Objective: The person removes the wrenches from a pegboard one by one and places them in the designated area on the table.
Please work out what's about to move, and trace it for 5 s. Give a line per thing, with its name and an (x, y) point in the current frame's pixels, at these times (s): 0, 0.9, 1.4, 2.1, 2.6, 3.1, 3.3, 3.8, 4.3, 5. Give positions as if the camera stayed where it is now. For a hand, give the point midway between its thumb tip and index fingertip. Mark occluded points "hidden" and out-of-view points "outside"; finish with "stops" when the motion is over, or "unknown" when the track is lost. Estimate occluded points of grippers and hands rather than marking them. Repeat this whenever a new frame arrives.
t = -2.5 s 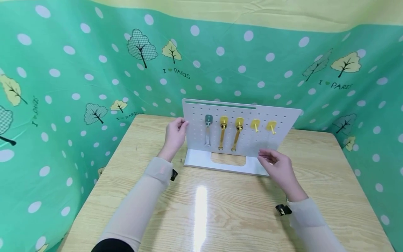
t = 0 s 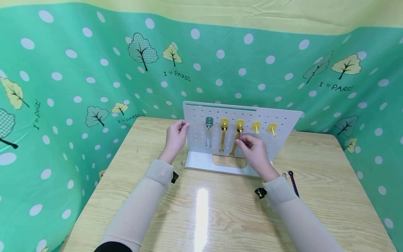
gold combination wrench: (236, 143) (238, 149) (239, 154) (240, 155) (239, 154) (240, 155) (242, 156) (248, 161) (251, 163) (257, 165)
right hand: (235, 142) (236, 146) (238, 150) (238, 149) (238, 149) (238, 150) (240, 152) (247, 156) (250, 157) (257, 160)

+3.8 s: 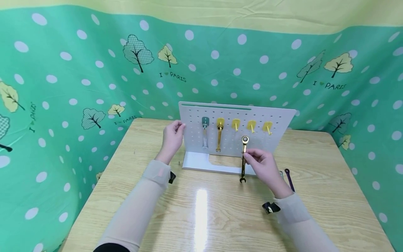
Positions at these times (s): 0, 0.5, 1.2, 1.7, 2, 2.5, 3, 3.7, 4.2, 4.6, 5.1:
gold combination wrench: (244, 160) (247, 162) (254, 164) (258, 165) (259, 167) (265, 169) (268, 170) (277, 173) (282, 176) (287, 178) (289, 182)
right hand: (243, 155) (246, 156) (253, 159) (257, 160) (258, 162) (264, 163) (267, 164) (277, 166) (282, 168) (287, 169) (289, 173)

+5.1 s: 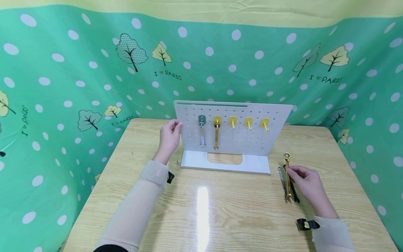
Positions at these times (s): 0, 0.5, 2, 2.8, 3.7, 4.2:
gold combination wrench: (288, 178) (291, 180) (299, 185) stops
right hand: (288, 169) (290, 172) (298, 177) (299, 180) (300, 181) (301, 178)

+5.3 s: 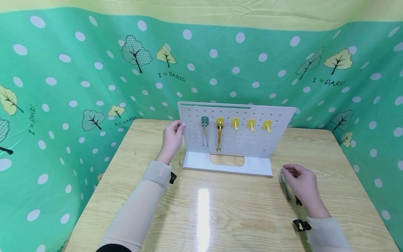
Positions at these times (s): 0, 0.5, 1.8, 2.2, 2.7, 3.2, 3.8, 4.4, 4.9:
right hand: (283, 169) (269, 165) (248, 159) (243, 157) (237, 154) (234, 152) (229, 149) (225, 147) (224, 144)

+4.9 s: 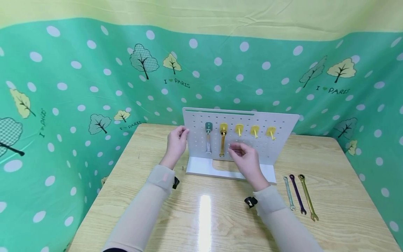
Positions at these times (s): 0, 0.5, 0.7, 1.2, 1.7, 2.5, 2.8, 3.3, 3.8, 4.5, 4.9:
gold combination wrench: (223, 144) (223, 144) (223, 144) (223, 144) (222, 145) (222, 147) (223, 149) (223, 151) stops
right hand: (227, 149) (224, 146) (222, 145) (220, 144) (220, 144) (221, 147) (221, 148) (221, 151) stops

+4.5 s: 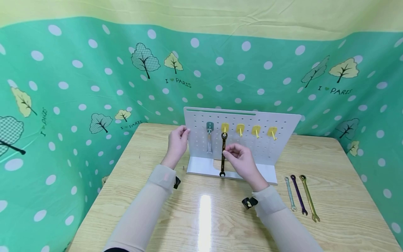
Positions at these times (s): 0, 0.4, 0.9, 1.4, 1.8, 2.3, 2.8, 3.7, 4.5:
gold combination wrench: (224, 155) (223, 154) (224, 154) (224, 155) (224, 155) (224, 156) (225, 157) (234, 161) (241, 165)
right hand: (222, 153) (222, 152) (223, 152) (222, 152) (223, 152) (222, 153) (223, 154) (232, 159) (240, 162)

